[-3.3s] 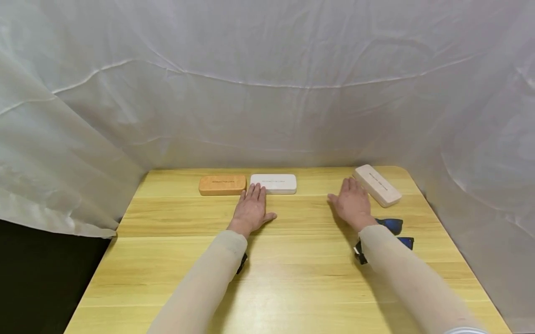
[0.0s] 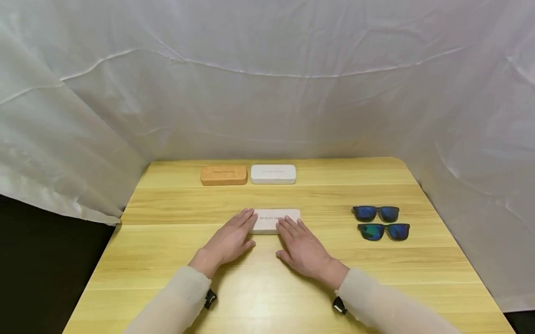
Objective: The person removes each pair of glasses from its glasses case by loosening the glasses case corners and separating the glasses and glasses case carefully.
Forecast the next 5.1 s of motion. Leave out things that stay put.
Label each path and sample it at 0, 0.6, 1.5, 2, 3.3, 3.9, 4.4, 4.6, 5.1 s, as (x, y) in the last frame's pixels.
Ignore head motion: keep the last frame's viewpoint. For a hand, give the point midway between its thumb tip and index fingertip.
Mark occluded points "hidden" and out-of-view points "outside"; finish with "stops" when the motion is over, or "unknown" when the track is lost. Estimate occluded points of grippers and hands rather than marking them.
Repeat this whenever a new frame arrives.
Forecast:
right hand: (279, 238) (278, 246) (293, 233) stops

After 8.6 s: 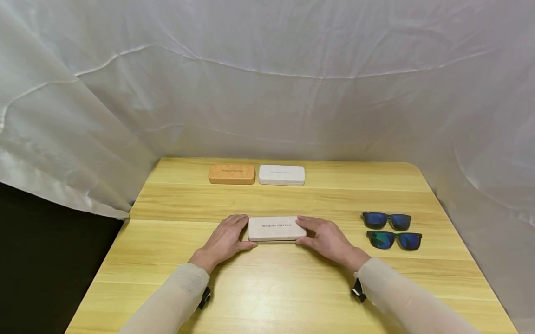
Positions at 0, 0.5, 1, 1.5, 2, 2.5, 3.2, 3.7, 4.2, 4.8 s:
right hand: (298, 230) (301, 212) (305, 221) (307, 225) (308, 230) (307, 236) (281, 226) stops

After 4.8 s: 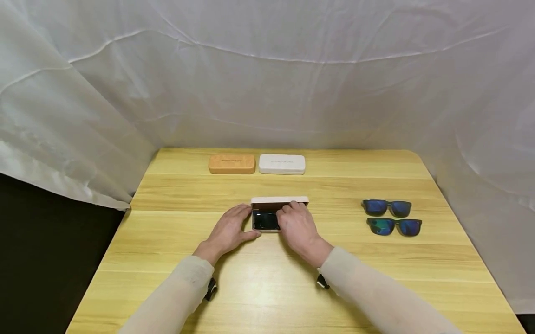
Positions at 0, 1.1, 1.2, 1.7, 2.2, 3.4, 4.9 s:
black sunglasses with dark lenses: (279, 220) (290, 224) (297, 225) (332, 237) (375, 244) (409, 248) (410, 247)
right hand: (286, 217) (295, 223) (301, 226) (337, 239) (379, 245) (412, 246) (339, 212)

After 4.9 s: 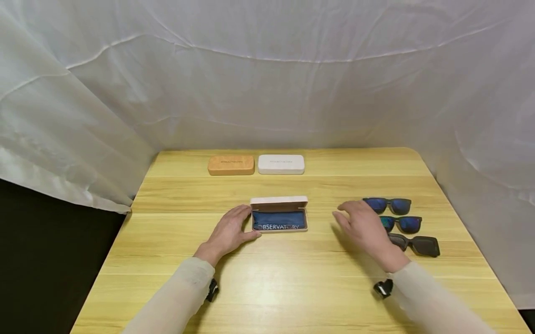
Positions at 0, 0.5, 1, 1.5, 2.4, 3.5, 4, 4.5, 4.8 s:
right hand: (338, 211) (308, 197) (302, 197) (301, 203) (301, 206) (302, 214) (298, 219) stops

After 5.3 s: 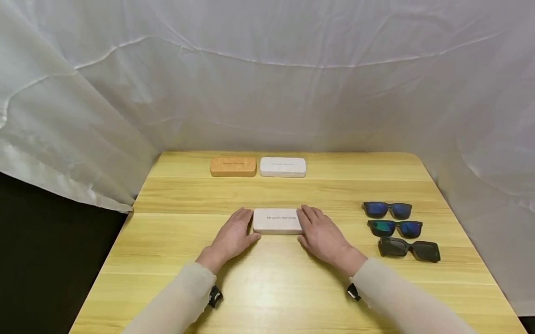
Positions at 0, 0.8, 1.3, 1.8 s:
pale pink glasses case: (281, 221) (281, 221) (284, 199) (284, 192)
left hand: (258, 222) (275, 237) (278, 213) (278, 206)
right hand: (300, 223) (294, 235) (295, 213) (294, 204)

